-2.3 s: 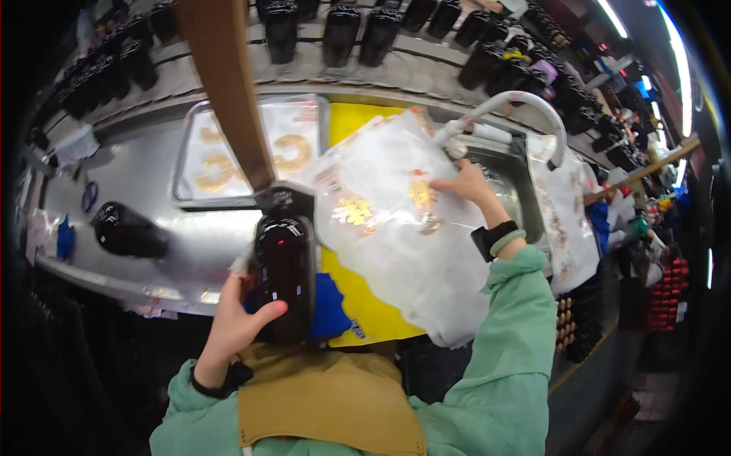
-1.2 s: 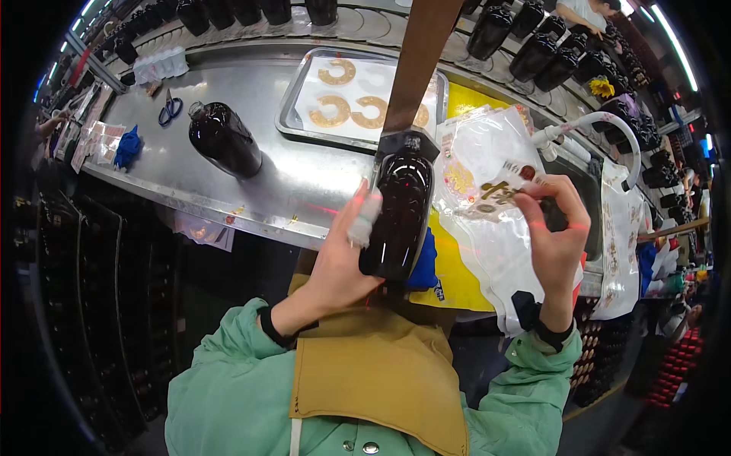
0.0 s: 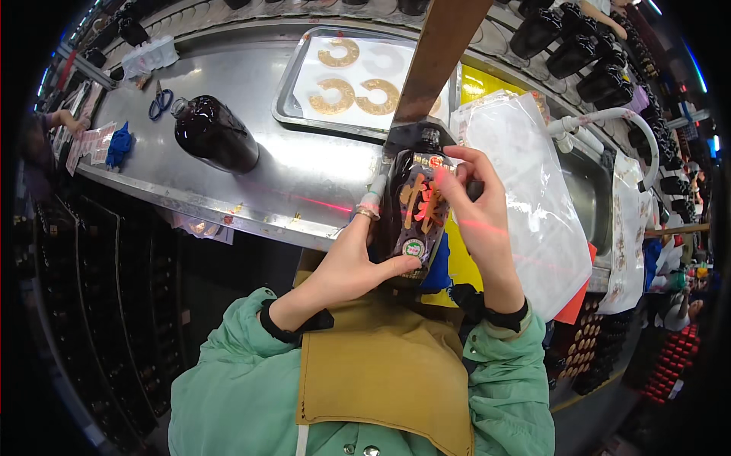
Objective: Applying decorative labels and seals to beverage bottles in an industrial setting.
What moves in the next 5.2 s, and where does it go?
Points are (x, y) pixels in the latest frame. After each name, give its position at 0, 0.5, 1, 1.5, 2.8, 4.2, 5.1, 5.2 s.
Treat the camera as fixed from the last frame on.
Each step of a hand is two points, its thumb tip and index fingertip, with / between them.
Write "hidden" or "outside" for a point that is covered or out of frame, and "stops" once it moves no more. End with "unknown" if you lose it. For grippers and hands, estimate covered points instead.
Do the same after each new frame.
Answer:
dark green scraper: (474, 189) (474, 188) hidden hidden (472, 191) (469, 208) (476, 196) (475, 194)
left hand: (417, 258)/(390, 188) (415, 259)/(381, 183) (422, 253)/(391, 184) (430, 236)/(398, 184) (419, 236)/(385, 174) (420, 243)/(385, 172) (416, 225)/(386, 161) (417, 223)/(388, 161)
right hand: (435, 176)/(445, 155) (431, 174)/(441, 156) (443, 177)/(449, 156) (460, 170)/(459, 156) (430, 178)/(444, 160) (428, 200)/(450, 159) (437, 181)/(448, 156) (435, 181)/(447, 157)

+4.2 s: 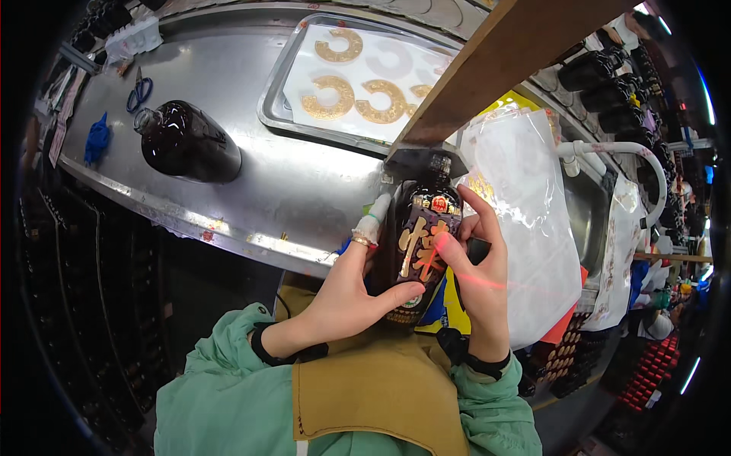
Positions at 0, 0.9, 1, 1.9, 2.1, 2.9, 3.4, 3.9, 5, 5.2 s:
glossy black bottle: (418, 245) (419, 246) (418, 246) (419, 248) (418, 249) (420, 243) (422, 242) (422, 241) (431, 257) (427, 253)
gold character decal label: (424, 246) (424, 246) (424, 246) (426, 250) (424, 250) (426, 237) (427, 232) (427, 232) (441, 240) (437, 240)
dark green scraper: (477, 250) (486, 237) (485, 235) hidden hidden (496, 262) (484, 259) (432, 275) (459, 299) (465, 290)
left hand: (422, 287)/(388, 200) (421, 268)/(389, 187) (421, 266)/(391, 187) (423, 276)/(395, 187) (422, 276)/(396, 189) (422, 285)/(389, 198) (423, 302)/(399, 203) (412, 311)/(390, 200) (398, 348)/(388, 284) (406, 349)/(406, 276)
right hand: (434, 239)/(462, 190) (447, 219)/(460, 186) (445, 218)/(458, 187) (485, 244)/(468, 222) (459, 245)/(434, 209) (488, 262)/(493, 224) (498, 260)/(506, 225) (457, 282)/(448, 275) (465, 299)/(480, 280) (475, 293)/(487, 274)

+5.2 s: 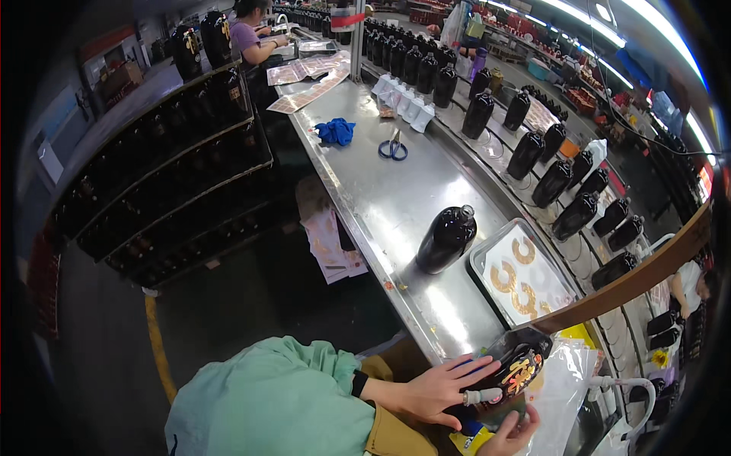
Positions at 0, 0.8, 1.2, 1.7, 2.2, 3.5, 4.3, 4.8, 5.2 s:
glossy black bottle: (506, 377) (500, 372) (504, 374) (507, 371) (507, 371) (506, 372) (508, 371) (518, 363) (516, 367)
dark green scraper: (506, 414) (530, 403) (540, 378) (538, 367) (539, 375) (534, 384) (525, 387) (542, 367) (544, 380)
left hand: (460, 424)/(492, 381) (494, 337)/(494, 337) (525, 344)/(521, 337) (530, 346)/(530, 341) (531, 345)/(530, 342) (528, 341)/(527, 342) (527, 336)/(528, 341) (509, 408)/(526, 359) (512, 394)/(516, 342)
right hand: (513, 416)/(523, 411) (539, 404)/(546, 397) (534, 363)/(535, 362) (533, 355)/(534, 357) (535, 360)/(535, 358) (539, 364)/(534, 360) (540, 361)/(538, 357) (553, 360)/(557, 354) (552, 371)/(557, 367)

